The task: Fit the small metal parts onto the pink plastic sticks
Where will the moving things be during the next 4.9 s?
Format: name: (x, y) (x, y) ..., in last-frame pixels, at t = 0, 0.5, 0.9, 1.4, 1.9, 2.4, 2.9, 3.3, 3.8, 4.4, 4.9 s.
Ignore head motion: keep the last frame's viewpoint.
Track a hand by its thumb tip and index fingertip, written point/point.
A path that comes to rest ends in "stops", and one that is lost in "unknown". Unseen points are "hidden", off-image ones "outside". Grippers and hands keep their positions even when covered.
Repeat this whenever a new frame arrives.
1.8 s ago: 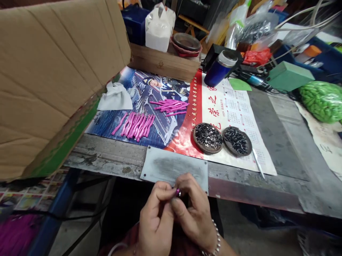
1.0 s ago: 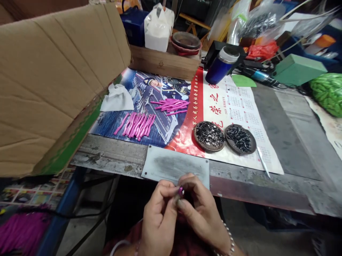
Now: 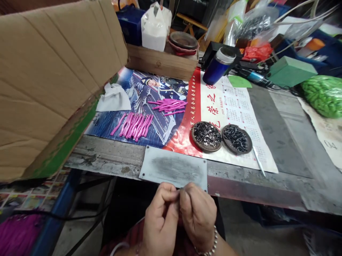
pink plastic stick: (180, 193) (179, 193) (182, 193) (179, 192) (178, 190) (177, 191) (180, 197) (183, 202) (160, 183) (161, 170) (166, 173)
left hand: (176, 197)/(182, 201) (174, 197)/(180, 199) (178, 200)/(183, 203) (174, 196)/(180, 198) (172, 196)/(178, 201) (173, 198)/(178, 202) (176, 200)/(183, 206) (176, 202)/(181, 208) (150, 187)/(158, 188) (159, 170)/(169, 173) (160, 172)/(169, 178)
right hand: (184, 191)/(181, 206) (180, 194)/(178, 200) (186, 193)/(187, 213) (183, 192)/(179, 200) (180, 194)/(177, 197) (181, 193)/(176, 203) (185, 190)/(181, 205) (193, 186)/(188, 216) (207, 186)/(206, 187) (223, 197)/(220, 208) (201, 203)/(203, 216)

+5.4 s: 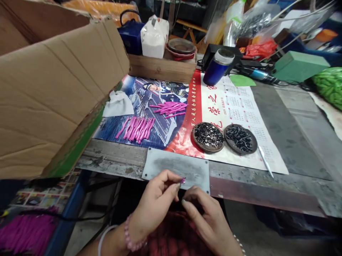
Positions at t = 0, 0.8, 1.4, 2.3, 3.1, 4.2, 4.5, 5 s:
pink plastic stick: (182, 181) (185, 185) (186, 188) (185, 195) (187, 197) (172, 169) (142, 125) hidden
left hand: (178, 183)/(182, 184) (183, 193)/(190, 191) (182, 197)/(188, 199) (181, 201)/(185, 203) (181, 203)/(186, 206) (169, 168)/(172, 171) (139, 129)/(143, 127) (153, 123)/(156, 119)
right hand: (186, 201)/(185, 209) (189, 185)/(187, 197) (190, 190)/(190, 196) (195, 186)/(191, 195) (192, 190)/(196, 204) (207, 175)/(203, 179) (204, 176)/(202, 176) (200, 178)/(199, 177)

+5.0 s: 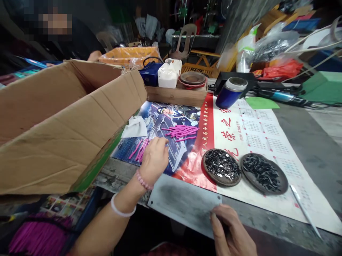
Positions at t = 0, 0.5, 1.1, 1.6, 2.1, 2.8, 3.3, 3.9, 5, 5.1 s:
pink plastic stick: hidden hidden (208, 236) (188, 221) (178, 212) (177, 207) (177, 207) (178, 208) (186, 210) (184, 206)
left hand: (165, 146)/(168, 143) (183, 146)/(180, 143) (195, 231)/(201, 239) (191, 226)/(200, 235) (180, 214)/(186, 214) (179, 210)/(184, 208) (179, 209)/(184, 208) (178, 210)/(184, 210) (188, 209)/(191, 214) (187, 207)/(189, 213)
right hand: (213, 217)/(212, 216) (214, 218)/(212, 216) (213, 244)/(203, 228) (189, 252)/(188, 251) (229, 197)/(226, 188) (242, 180)/(234, 177) (236, 176)/(234, 178) (232, 173)/(235, 179) (193, 207)/(196, 212) (193, 206)/(195, 211)

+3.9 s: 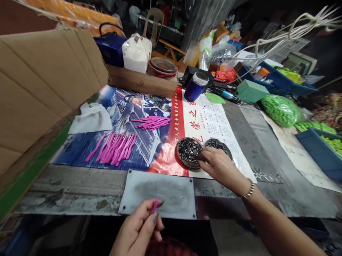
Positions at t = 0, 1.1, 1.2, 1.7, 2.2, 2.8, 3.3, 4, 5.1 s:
pink plastic stick: (155, 206) (165, 206) (162, 202) (163, 199) (160, 200) (169, 213) (169, 222) (173, 228) (173, 234)
small metal part: hidden (171, 204) (169, 203) (173, 205) (173, 205) (180, 206) (175, 221) (180, 226) (178, 230)
left hand: (156, 209)/(161, 205) (166, 204)/(170, 208) (166, 202)/(168, 208) (176, 199)/(174, 209) (175, 202)/(168, 217) (169, 215)/(171, 224) (168, 223)/(168, 231) (167, 231)/(168, 242) (170, 238)/(175, 214)
right hand: (200, 158)/(202, 163) (173, 202)/(175, 204) (173, 199)/(173, 204) (179, 206)/(173, 206) (180, 203)/(175, 209) (184, 205)/(181, 208) (178, 218)/(180, 225) (179, 226)/(180, 226) (178, 223)/(189, 234)

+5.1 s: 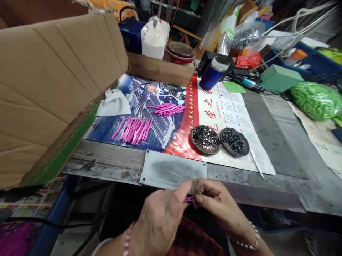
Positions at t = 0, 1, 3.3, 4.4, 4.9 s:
pink plastic stick: (188, 200) (186, 199) (176, 186) (184, 188) (184, 192)
small metal part: (192, 199) (189, 198) hidden (187, 185) (187, 188)
left hand: (186, 202)/(191, 184) (181, 201)/(186, 184) (169, 190)/(179, 188) (179, 189)/(184, 188) (182, 193)/(184, 190)
right hand: (193, 193)/(202, 204) (190, 189)/(198, 205) (195, 234)/(186, 223) (209, 169)/(210, 170) (193, 190)/(191, 194)

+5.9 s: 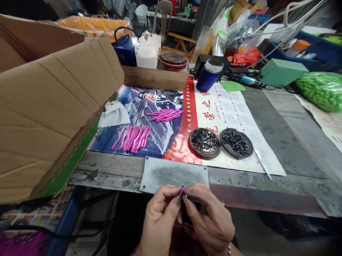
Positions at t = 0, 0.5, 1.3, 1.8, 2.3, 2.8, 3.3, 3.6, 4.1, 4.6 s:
pink plastic stick: (182, 192) (185, 192) (180, 192) (182, 196) (184, 199) (182, 198) (184, 200) (185, 202) (187, 213) (154, 180)
small metal part: (183, 188) (186, 190) (182, 193) (184, 196) (186, 200) (183, 199) (185, 202) (186, 203) (189, 213) hidden
left hand: (182, 196)/(182, 193) (181, 198)/(184, 197) (176, 200)/(181, 198) (180, 206)/(188, 208) (179, 206)/(186, 208) (175, 205)/(182, 203) (179, 210)/(187, 213) (179, 211)/(186, 208) (182, 215)/(189, 218) (146, 186)/(155, 185)
right hand: (188, 195)/(185, 195) (189, 195)/(186, 194) (183, 194)/(181, 193) (188, 192)/(183, 203) (194, 207)/(184, 214) (181, 202)/(176, 199) (188, 199)/(182, 205) (182, 202)/(181, 214) (190, 196)/(210, 178) (225, 197)/(225, 189)

